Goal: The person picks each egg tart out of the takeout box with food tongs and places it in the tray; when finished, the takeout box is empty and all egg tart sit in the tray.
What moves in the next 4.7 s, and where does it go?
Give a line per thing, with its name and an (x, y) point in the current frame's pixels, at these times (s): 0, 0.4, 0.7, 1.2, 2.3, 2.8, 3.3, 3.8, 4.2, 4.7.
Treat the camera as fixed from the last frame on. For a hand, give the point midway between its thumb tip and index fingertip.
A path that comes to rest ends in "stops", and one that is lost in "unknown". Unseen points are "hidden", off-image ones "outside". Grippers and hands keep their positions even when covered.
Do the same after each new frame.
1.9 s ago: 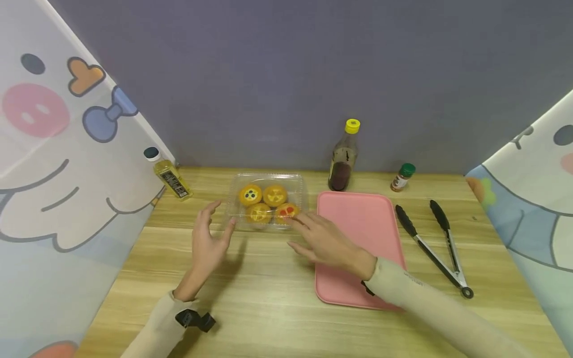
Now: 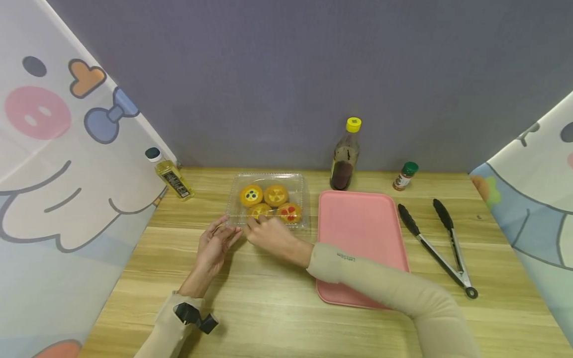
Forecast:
left hand: (226, 225) (227, 225) (226, 225) (226, 227) (226, 229) (228, 230) (225, 229) (222, 215) (226, 208) (225, 206)
right hand: (248, 228) (244, 229) (243, 230) (239, 230) (235, 227) (237, 217) (243, 208) (271, 201) (292, 197) (300, 191)

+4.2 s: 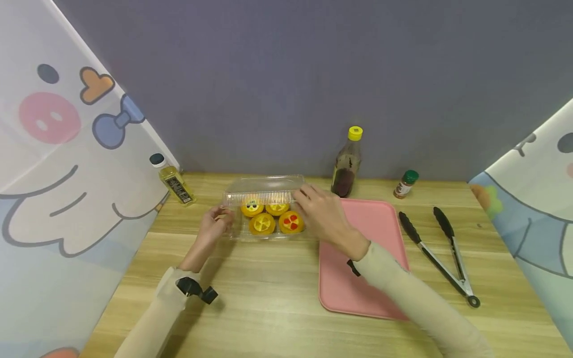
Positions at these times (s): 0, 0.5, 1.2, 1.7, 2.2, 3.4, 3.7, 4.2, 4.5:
clear plastic takeout box: (269, 210) (269, 213) (265, 227) (266, 233) (267, 234) (269, 237) stops
left hand: (228, 213) (228, 212) (222, 231) (220, 240) (220, 242) (221, 243) (222, 242) (221, 237) (224, 230)
right hand: (294, 202) (303, 196) (305, 200) (305, 210) (305, 210) (309, 212) (312, 212) (332, 215) (357, 219)

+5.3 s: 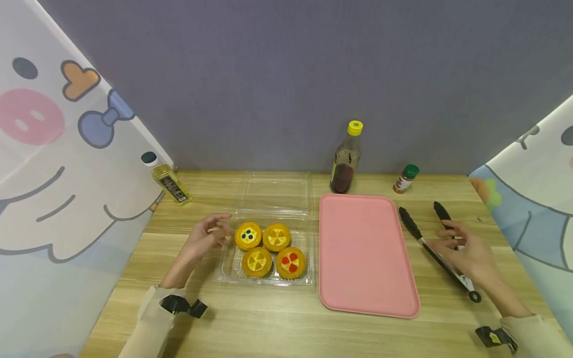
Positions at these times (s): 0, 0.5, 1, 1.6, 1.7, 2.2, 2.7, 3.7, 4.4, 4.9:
black-tipped metal tongs: (442, 250) (442, 249) (441, 249) (446, 244) (443, 241) (401, 235) (369, 234) (322, 239) stops
right hand: (442, 236) (457, 245) (453, 241) (454, 240) (450, 238) (404, 237) (367, 237) (315, 245) (306, 245) (308, 247)

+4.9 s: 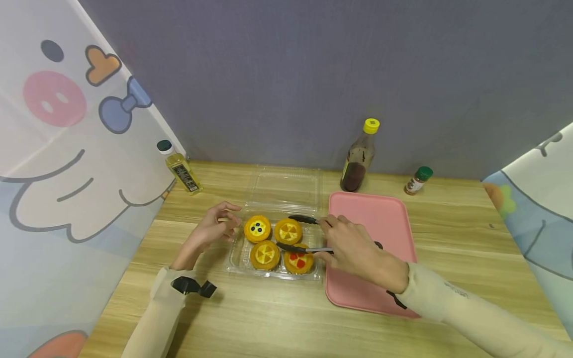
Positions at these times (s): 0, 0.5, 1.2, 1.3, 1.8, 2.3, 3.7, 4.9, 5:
black-tipped metal tongs: (328, 237) (325, 238) (324, 237) (326, 235) (338, 232) (364, 220) (378, 218) (346, 223) (341, 225)
egg tart with yellow fruit: (287, 232) (286, 232) (286, 231) (287, 228) (296, 220) (321, 203) (342, 204) stops
right hand: (317, 243) (314, 244) (314, 243) (316, 241) (329, 236) (359, 224) (375, 220) (344, 228) (340, 230)

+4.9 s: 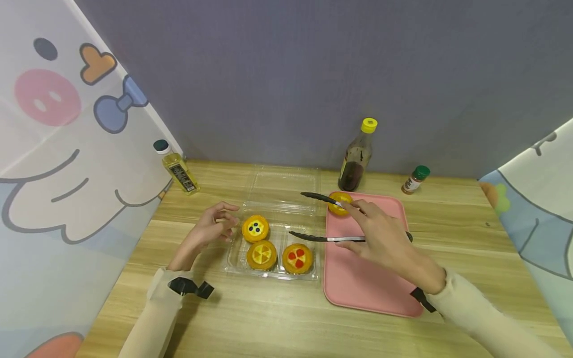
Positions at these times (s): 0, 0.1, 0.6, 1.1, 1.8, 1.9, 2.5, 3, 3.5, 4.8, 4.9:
black-tipped metal tongs: (344, 223) (339, 224) (324, 233) (317, 240) (316, 242) (316, 241) (313, 238) (305, 234) (306, 235) (345, 232) (352, 231)
egg tart with yellow fruit: (261, 256) (261, 256) (261, 256) (261, 256) (263, 255) (266, 255) (267, 255) (266, 255) (266, 254) (293, 231) (299, 229)
right hand: (342, 227) (338, 230) (321, 240) (308, 248) (306, 249) (308, 249) (307, 246) (301, 240) (301, 242) (341, 237) (349, 236)

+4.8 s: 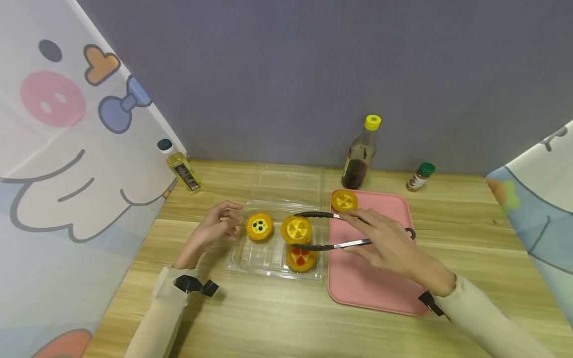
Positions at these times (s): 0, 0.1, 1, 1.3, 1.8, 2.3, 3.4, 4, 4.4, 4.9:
black-tipped metal tongs: (348, 231) (355, 229) (399, 236) (397, 238) (393, 238) (392, 234) (319, 230) (301, 230) (305, 234) (308, 236)
egg tart with yellow fruit: (296, 230) (302, 227) (348, 226) (346, 228) (344, 229) (349, 228) stops
egg tart with blueberries: (260, 227) (260, 227) (260, 227) (260, 227) (260, 227) (260, 227) (260, 227) (259, 227) (260, 233) (265, 237)
right hand: (345, 236) (352, 235) (398, 241) (396, 244) (393, 244) (393, 240) (310, 235) (294, 234) (296, 238) (299, 241)

